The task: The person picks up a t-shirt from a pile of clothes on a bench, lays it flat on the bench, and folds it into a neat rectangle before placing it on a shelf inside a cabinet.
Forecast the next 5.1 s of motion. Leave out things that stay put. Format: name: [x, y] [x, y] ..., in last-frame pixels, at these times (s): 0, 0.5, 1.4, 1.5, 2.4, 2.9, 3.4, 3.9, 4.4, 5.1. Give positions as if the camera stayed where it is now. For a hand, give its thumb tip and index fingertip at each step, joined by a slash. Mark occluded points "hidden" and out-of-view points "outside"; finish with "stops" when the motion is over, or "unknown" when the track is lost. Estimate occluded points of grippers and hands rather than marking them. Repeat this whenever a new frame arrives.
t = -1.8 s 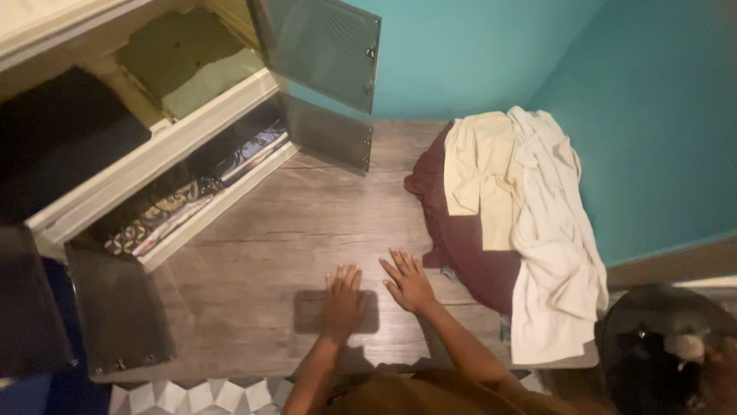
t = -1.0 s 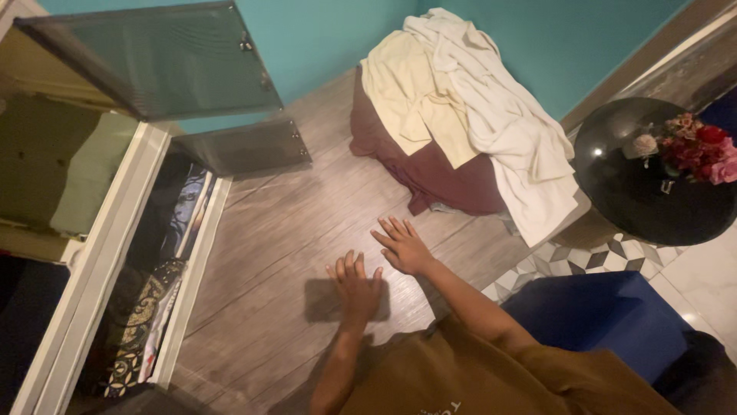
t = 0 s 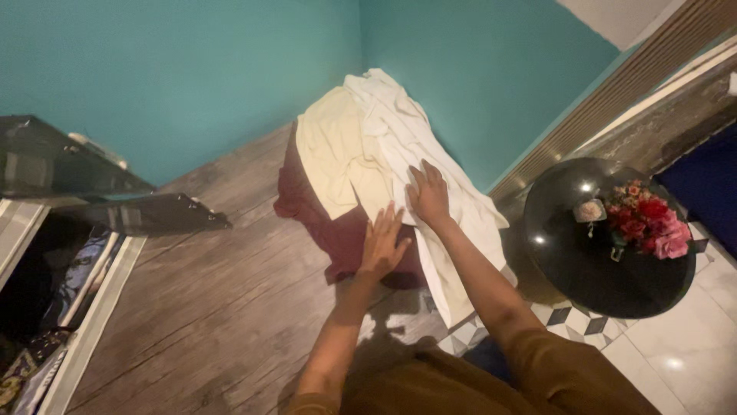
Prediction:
white Batman t-shirt: [447, 219] [437, 215] [420, 224] [399, 231] [285, 376] [287, 378] [270, 400] outside [259, 390] [252, 398]
left hand: [408, 241]/[400, 209] [416, 248]/[409, 214] [349, 235]/[361, 230] [334, 248]/[355, 241] outside/[170, 403] [197, 405]/[199, 386] outside/[206, 400] [135, 413]/[116, 398] outside/[228, 410] outside/[250, 406]
right hand: [409, 188]/[412, 168] [420, 167]/[424, 156] [376, 262]/[371, 245] [358, 282]/[355, 268] [306, 376]/[304, 363] [274, 356]/[276, 329] [275, 410]/[280, 377] [274, 310]/[261, 286] outside [241, 397]/[238, 373]

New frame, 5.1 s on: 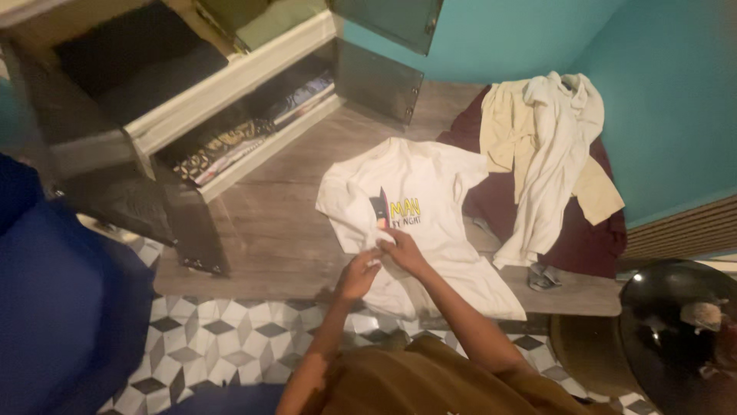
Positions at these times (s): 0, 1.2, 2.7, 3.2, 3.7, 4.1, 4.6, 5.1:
white Batman t-shirt: [417, 228] [412, 238] [374, 262] [349, 287] [351, 291] [362, 250] [367, 216] [367, 224]
left hand: [379, 265]/[380, 252] [337, 219]/[346, 211] [336, 253]/[325, 237] [301, 272]/[292, 251] [298, 286]/[292, 269] [293, 227]/[280, 213] [323, 148]/[310, 128] [340, 209]/[311, 185]
right hand: [379, 241]/[380, 228] [361, 223]/[367, 201] [387, 242]/[394, 227] [408, 270]/[406, 259] [418, 262]/[422, 262] [455, 230]/[452, 223] [477, 178]/[478, 173] [399, 207]/[409, 186]

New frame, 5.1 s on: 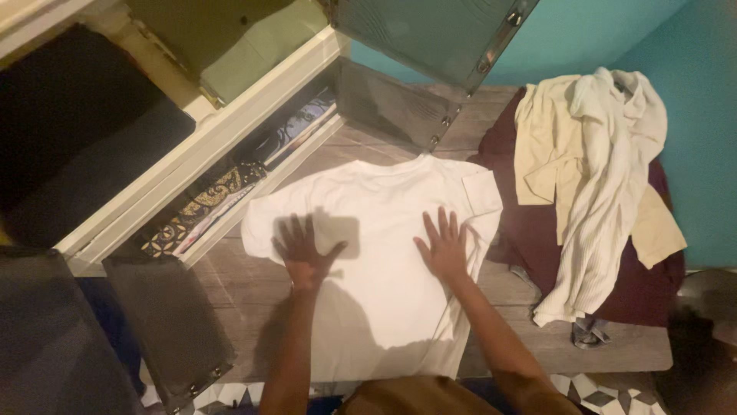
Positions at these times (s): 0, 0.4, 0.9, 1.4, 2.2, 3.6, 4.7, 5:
white Batman t-shirt: [378, 263] [374, 257] [376, 258] [378, 264] [390, 279] [396, 274] [408, 260] [405, 265]
left hand: [344, 245]/[306, 216] [334, 232]/[299, 208] [326, 325]/[297, 304] [403, 360]/[387, 319] [409, 366]/[391, 327] [449, 335]/[433, 299] [488, 295]/[473, 262] [490, 288]/[473, 256]
right hand: [415, 239]/[426, 212] [419, 228]/[433, 202] [438, 325]/[452, 301] [439, 320]/[461, 298] [509, 329]/[516, 315] [445, 286]/[455, 260] [552, 216]/[556, 210] [512, 221]/[517, 205]

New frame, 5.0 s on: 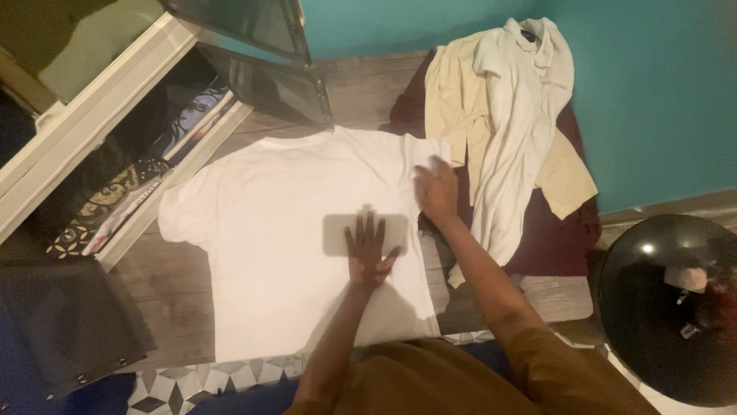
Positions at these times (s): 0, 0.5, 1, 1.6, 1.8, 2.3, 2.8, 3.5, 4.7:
white Batman t-shirt: [313, 236] [312, 231] [312, 234] [312, 232] [312, 233] [307, 239] [298, 237] [306, 243] [309, 247]
left hand: [400, 249]/[381, 220] [401, 245]/[382, 214] [402, 245]/[382, 214] [400, 244]/[379, 213] [395, 243]/[376, 215] [344, 266]/[323, 238] [271, 303]/[246, 280] [263, 317]/[237, 294] [268, 314]/[245, 289]
right hand: [417, 181]/[418, 165] [383, 179]/[387, 153] [363, 169]/[369, 140] [356, 170]/[365, 136] [362, 170]/[374, 141] [375, 198]/[388, 169] [365, 250]/[380, 222] [348, 289]/[358, 260] [302, 289]/[310, 258]

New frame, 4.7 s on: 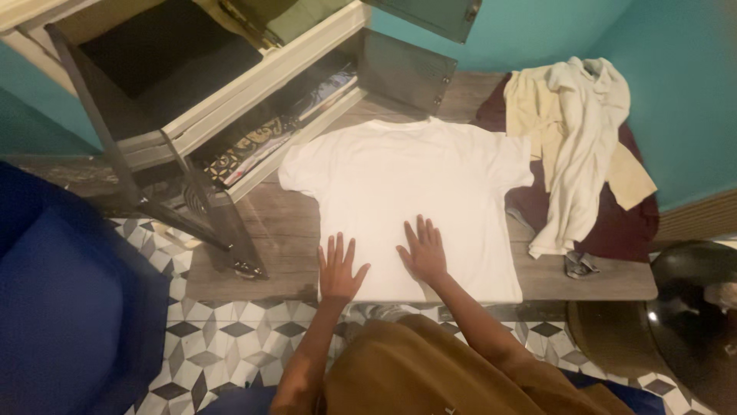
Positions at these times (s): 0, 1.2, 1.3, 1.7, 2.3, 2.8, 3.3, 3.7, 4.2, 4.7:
white Batman t-shirt: [412, 207] [415, 187] [415, 192] [414, 196] [412, 201] [412, 196] [415, 194] [419, 200] stops
left hand: [367, 263]/[351, 238] [348, 194]/[329, 176] [333, 186]/[308, 172] [314, 180]/[300, 179] [307, 178]/[298, 178] [308, 177]/[284, 158] [340, 181]/[320, 152] [340, 195]/[315, 173] [337, 201]/[337, 178] [344, 200]/[345, 181]
right hand: [398, 247]/[408, 221] [353, 161]/[360, 138] [344, 166]/[348, 143] [339, 170]/[344, 146] [339, 176]/[340, 155] [338, 179]/[336, 158] [339, 160]/[339, 166] [345, 169]/[353, 164] [359, 160]/[366, 148] [366, 177]/[369, 150]

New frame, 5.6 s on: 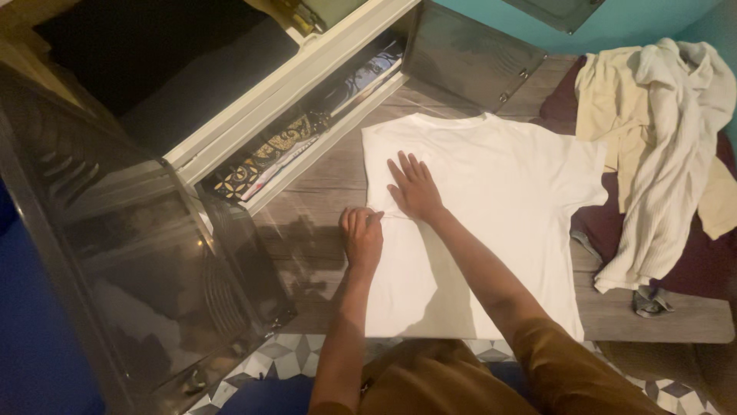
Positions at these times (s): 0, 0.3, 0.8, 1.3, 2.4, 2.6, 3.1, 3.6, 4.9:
white Batman t-shirt: [472, 221] [471, 223] [469, 223] [468, 216] [464, 225] [474, 229] [475, 235] [477, 223] [476, 236]
left hand: [379, 216]/[380, 215] [377, 220]/[378, 219] [378, 225]/[378, 219] [397, 208]/[382, 181] [415, 284]/[394, 243] [415, 299]/[392, 256] [442, 297]/[420, 256] [466, 272]/[447, 236] [550, 224]/[525, 186]
right hand: [391, 187]/[391, 161] [391, 190]/[392, 160] [387, 186]/[391, 159] [369, 158]/[370, 128] [445, 232]/[460, 202] [461, 247]/[478, 217] [481, 276]/[498, 246] [503, 232]/[517, 205] [540, 168]/[553, 144]

